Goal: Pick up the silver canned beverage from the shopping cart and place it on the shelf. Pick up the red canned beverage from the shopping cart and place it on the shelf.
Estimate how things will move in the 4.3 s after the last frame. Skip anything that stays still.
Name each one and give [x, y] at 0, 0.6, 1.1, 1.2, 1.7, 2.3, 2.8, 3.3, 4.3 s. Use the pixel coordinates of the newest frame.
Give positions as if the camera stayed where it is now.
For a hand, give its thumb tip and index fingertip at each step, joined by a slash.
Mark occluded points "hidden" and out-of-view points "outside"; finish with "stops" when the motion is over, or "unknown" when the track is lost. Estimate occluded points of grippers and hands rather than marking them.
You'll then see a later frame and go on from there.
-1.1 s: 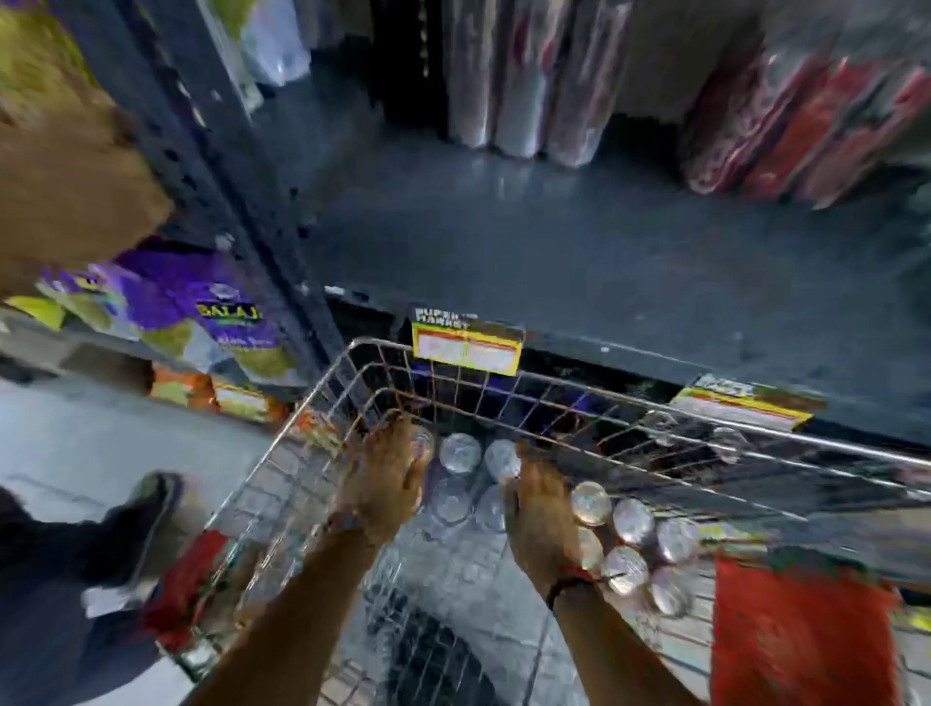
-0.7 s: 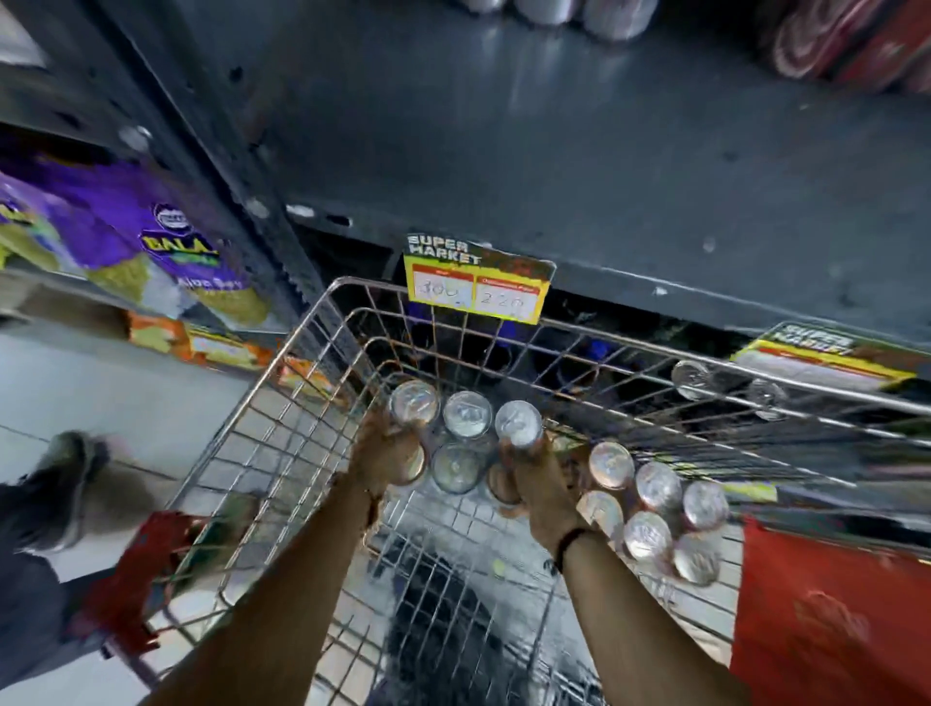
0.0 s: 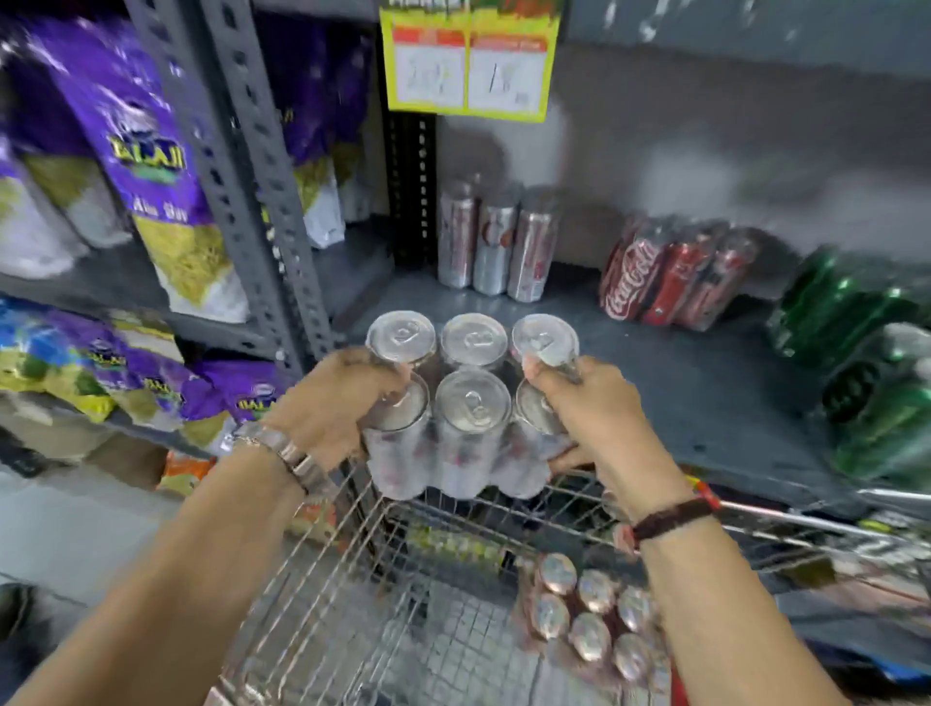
silver Diet Coke six-pack: [465, 402] [469, 311] [448, 308] stops
red Coca-Cola six-pack: [591, 616] [591, 616] [591, 616] [591, 616] [590, 610] [683, 506] [701, 332] [686, 343] [694, 366]
left hand: [410, 376]/[412, 379] [437, 270]/[440, 269] [520, 489]/[509, 472] [562, 533]/[530, 516] [568, 595]/[561, 574] [626, 465]/[637, 468] [666, 278]/[667, 281] [618, 323]/[617, 335] [641, 426]/[604, 384]
right hand: [521, 355]/[533, 375] [506, 249]/[516, 269] [629, 522]/[630, 529] [624, 573]/[635, 574] [612, 609]/[623, 601] [715, 475]/[731, 482] [742, 279]/[765, 288] [709, 387]/[741, 342] [696, 441]/[734, 417]

